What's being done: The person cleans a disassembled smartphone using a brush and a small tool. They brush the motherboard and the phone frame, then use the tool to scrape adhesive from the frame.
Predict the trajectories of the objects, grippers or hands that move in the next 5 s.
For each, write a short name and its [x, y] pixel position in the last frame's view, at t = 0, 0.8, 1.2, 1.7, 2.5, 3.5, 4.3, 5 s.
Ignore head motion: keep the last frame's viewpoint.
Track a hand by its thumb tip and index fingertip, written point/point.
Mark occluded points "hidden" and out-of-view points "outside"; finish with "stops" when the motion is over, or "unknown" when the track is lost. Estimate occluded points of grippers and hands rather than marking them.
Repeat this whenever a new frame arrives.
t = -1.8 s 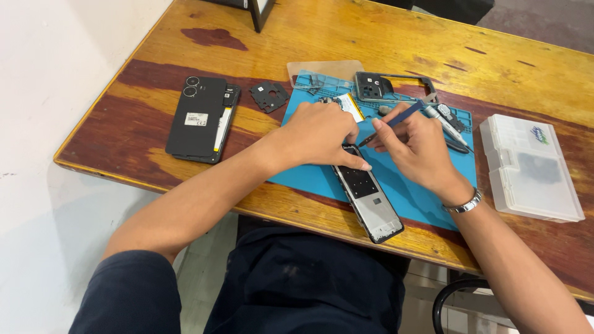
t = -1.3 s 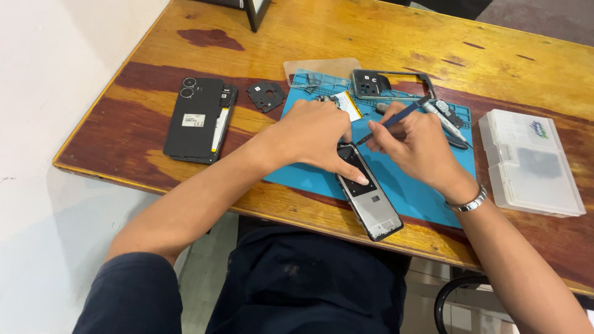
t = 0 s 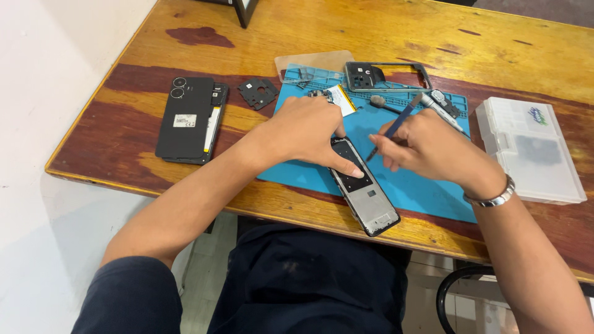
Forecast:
blue-handled scraping knife: [394, 126] [398, 135] [393, 137] [394, 138] [390, 122] [391, 122] [380, 118] [379, 124]
left hand: [353, 181]/[330, 138] [352, 180]/[327, 140] [353, 182]/[330, 137] [352, 181]/[329, 138] [353, 182]/[331, 138] [352, 181]/[329, 143] [351, 181]/[317, 148] [348, 185]/[313, 146]
right hand: [374, 141]/[393, 159] [375, 155]/[395, 171] [374, 156]/[392, 173] [375, 157]/[394, 173] [369, 139]/[386, 158] [368, 134]/[382, 151] [359, 131]/[380, 142] [358, 137]/[373, 142]

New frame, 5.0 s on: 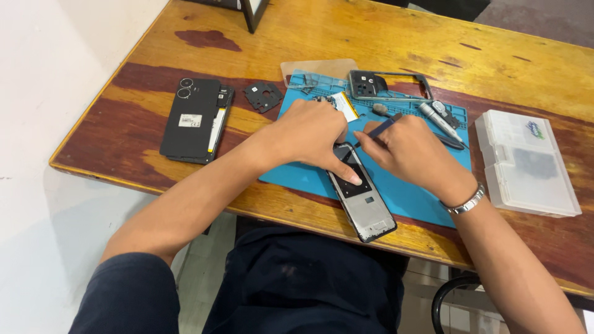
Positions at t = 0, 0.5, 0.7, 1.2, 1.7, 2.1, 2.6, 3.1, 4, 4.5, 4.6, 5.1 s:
black and silver phone frame: [360, 194] [360, 194] [360, 195] [359, 195] [360, 194] [361, 193] [360, 193] [360, 193] [348, 116] [346, 111] [340, 111] [347, 113]
blue-handled scraping knife: [380, 129] [387, 129] [382, 134] [383, 137] [378, 139] [384, 130] [384, 136] [379, 143] [429, 117] [391, 140] [399, 137] [392, 138]
left hand: [348, 187]/[315, 148] [351, 188]/[327, 143] [350, 189]/[324, 146] [350, 189]/[324, 147] [351, 188]/[323, 146] [350, 186]/[323, 145] [350, 186]/[325, 145] [351, 187]/[324, 144] [354, 72]/[354, 82] [339, 62]/[386, 83] [307, 50]/[378, 87] [321, 53]/[386, 94]
right hand: [359, 141]/[373, 146] [361, 137]/[377, 147] [358, 143]/[368, 142] [359, 148]/[367, 144] [358, 147]/[379, 153] [366, 145]/[389, 155] [371, 159]/[393, 174] [368, 156]/[387, 174] [395, 133]/[388, 139] [364, 160]/[358, 153] [370, 156]/[365, 149] [368, 152]/[362, 147]

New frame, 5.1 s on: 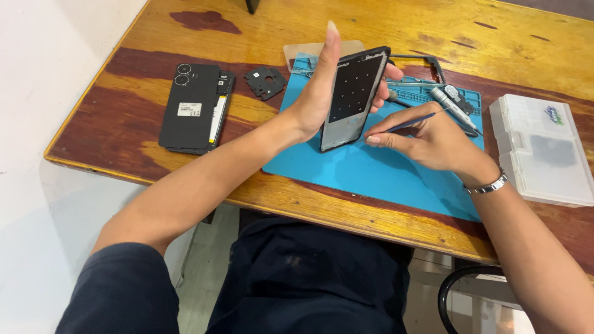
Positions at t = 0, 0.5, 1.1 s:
blue-handled scraping knife: [401, 126] [391, 130] [370, 143]
left hand: [326, 35]/[395, 79] [330, 30]/[390, 80] [337, 31]/[385, 82]
right hand: [375, 142]/[369, 137] [365, 147]/[361, 138] [350, 156]/[344, 151]

